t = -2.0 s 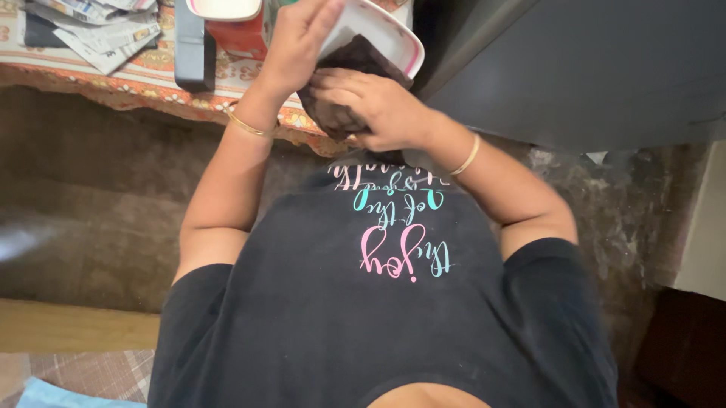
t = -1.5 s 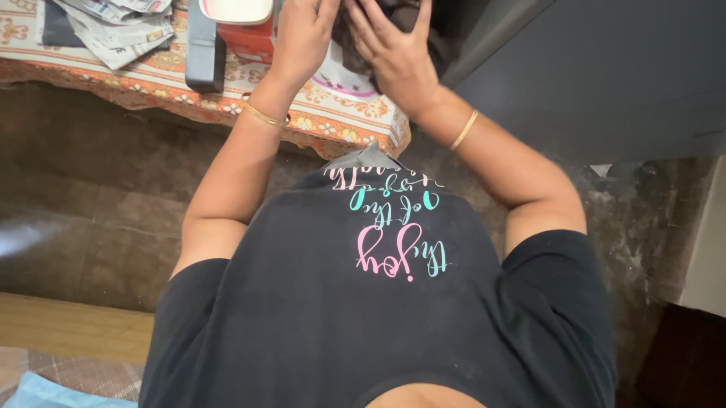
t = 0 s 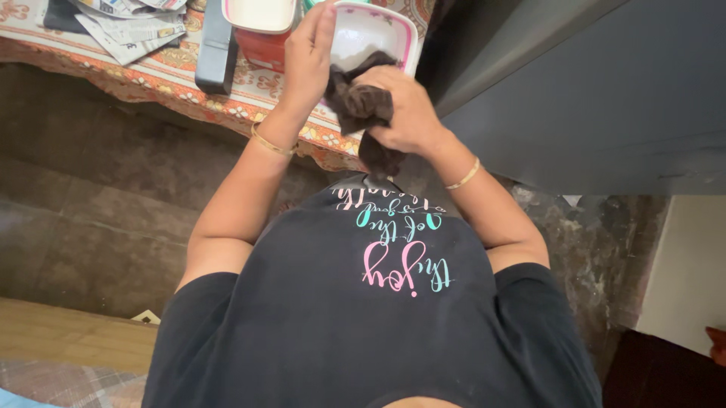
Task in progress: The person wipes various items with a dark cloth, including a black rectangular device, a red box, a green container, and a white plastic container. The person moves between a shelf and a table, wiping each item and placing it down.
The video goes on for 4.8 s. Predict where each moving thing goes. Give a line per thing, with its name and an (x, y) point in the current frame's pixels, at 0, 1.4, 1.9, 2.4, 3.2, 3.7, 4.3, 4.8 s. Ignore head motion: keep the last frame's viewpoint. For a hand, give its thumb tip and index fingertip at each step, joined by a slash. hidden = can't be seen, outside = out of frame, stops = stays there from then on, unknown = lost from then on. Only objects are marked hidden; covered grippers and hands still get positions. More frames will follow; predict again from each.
dark brown cloth: (363, 104) (381, 71) (356, 98) (438, 65) (370, 14) (415, 83) (376, 52) (346, 40)
white square bowl with pink rim: (372, 51) (368, 81) (391, 46) (389, 51) (387, 72) (331, 56) (343, 53) (322, 26)
left hand: (329, 11)/(336, 1) (355, 13)/(358, 4) (347, 13)/(350, 4) (340, 39)/(362, 24) (382, 128)/(407, 92) (300, 63)/(307, 35) (365, 81)/(320, 2) (304, 26)/outside
right hand: (373, 124)/(360, 85) (379, 71)/(356, 43) (341, 117)/(355, 76) (440, 50)/(436, 32) (385, 13)/(373, 14) (422, 49)/(397, 57) (369, 55)/(337, 43) (337, 56)/(349, 10)

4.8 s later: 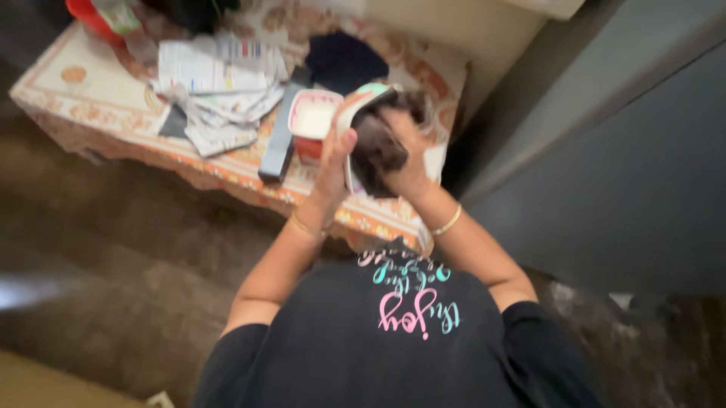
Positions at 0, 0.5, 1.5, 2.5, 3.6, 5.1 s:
dark brown cloth: (380, 142) (361, 160) (315, 122) (545, 298) outside outside
white square bowl with pink rim: (365, 130) (361, 131) (301, 91) (366, 116) hidden hidden
left hand: (350, 131)/(363, 94) (327, 132)/(355, 120) (249, 169)/(259, 169) (524, 283)/(535, 272) outside outside
right hand: (372, 153)/(383, 121) (355, 169)/(356, 128) (321, 132)/(316, 120) (560, 333)/(551, 288) outside outside

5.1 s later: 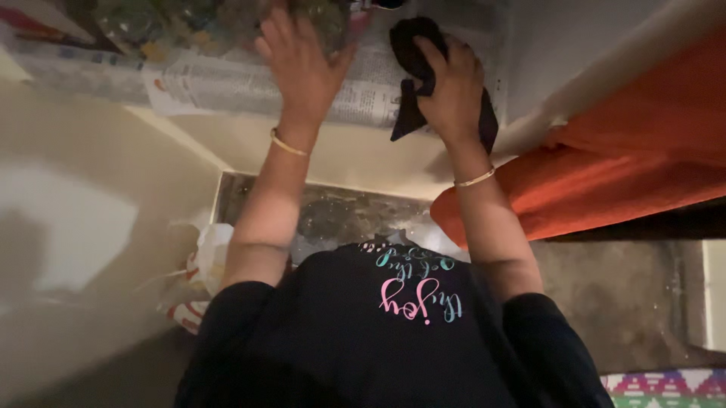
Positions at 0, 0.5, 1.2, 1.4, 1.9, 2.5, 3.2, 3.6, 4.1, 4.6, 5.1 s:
dark brown cloth: (420, 62) (442, 64) (336, 326) outside outside outside outside outside outside outside outside
glass with yellow and blue flowers: (320, 25) (347, 78) outside outside outside outside outside outside hidden hidden hidden
left hand: (355, 44)/(302, 10) (343, 71)/(327, 45) outside outside outside outside outside outside outside outside outside
right hand: (419, 83)/(421, 37) (423, 85)/(443, 48) (332, 351)/(327, 326) outside outside outside outside outside outside outside outside

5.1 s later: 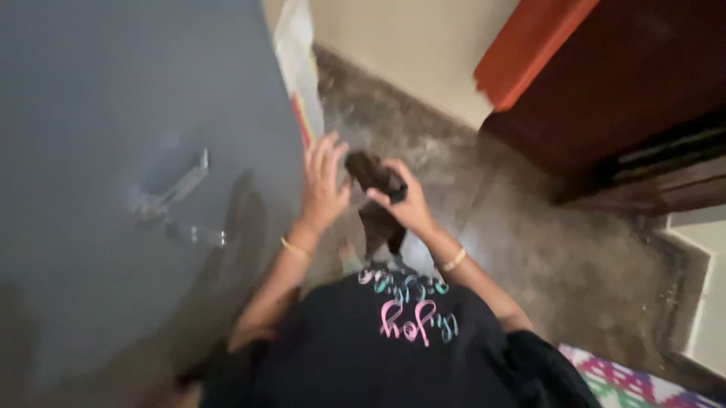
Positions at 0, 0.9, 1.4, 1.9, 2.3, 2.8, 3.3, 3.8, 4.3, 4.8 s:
dark brown cloth: (378, 187) outside outside outside outside outside outside outside outside (316, 56)
glass with red fruit print: hidden hidden hidden outside outside outside outside outside outside (372, 33)
left hand: (350, 174)/(345, 141) outside unknown
right hand: (370, 189)/(382, 161) outside outside outside outside outside outside outside outside (319, 62)/(300, 67)

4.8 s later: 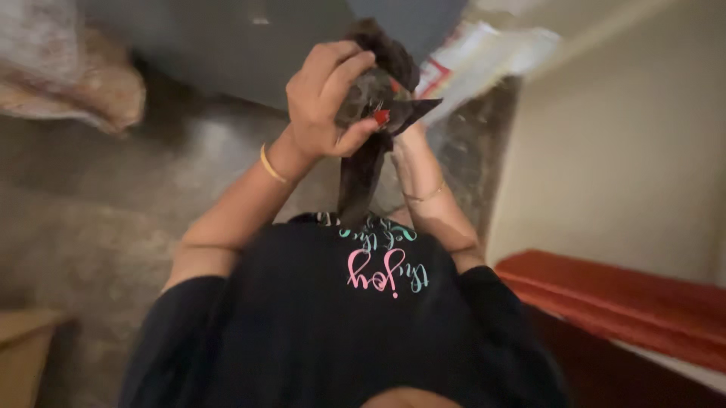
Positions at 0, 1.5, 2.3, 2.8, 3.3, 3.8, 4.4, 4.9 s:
dark brown cloth: (388, 68) outside outside (162, 126) (306, 192) (450, 173) outside outside
glass with red fruit print: (372, 102) outside hidden hidden hidden hidden hidden hidden
left hand: (373, 108)/(362, 49) outside outside (23, 61)/outside (281, 139)/(294, 118) (473, 110)/(493, 98) (678, 86)/(718, 50) unknown
right hand: (380, 74)/(371, 56) outside outside (173, 116)/(171, 104) (327, 183)/(328, 170) (486, 177)/(475, 167) outside outside

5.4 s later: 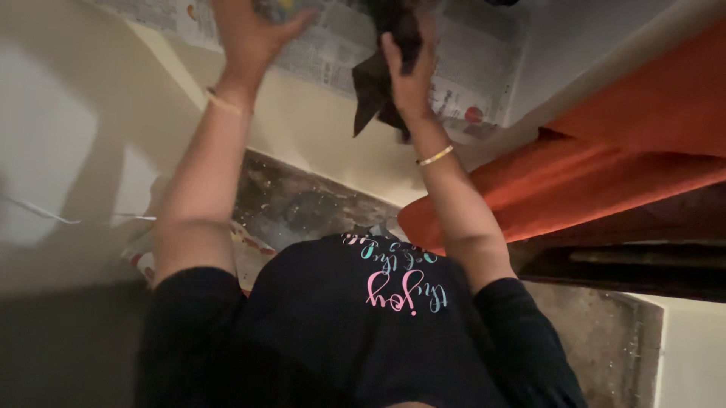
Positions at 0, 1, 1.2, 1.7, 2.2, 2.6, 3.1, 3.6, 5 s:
dark brown cloth: (388, 57) (217, 330) outside outside outside outside outside outside outside
glass with yellow and blue flowers: (279, 9) outside outside outside outside outside outside hidden hidden
left hand: (308, 37)/outside outside outside outside outside outside outside outside outside
right hand: (369, 50)/(385, 10) (212, 346)/(213, 294) (206, 407)/(186, 379) outside outside outside outside outside outside

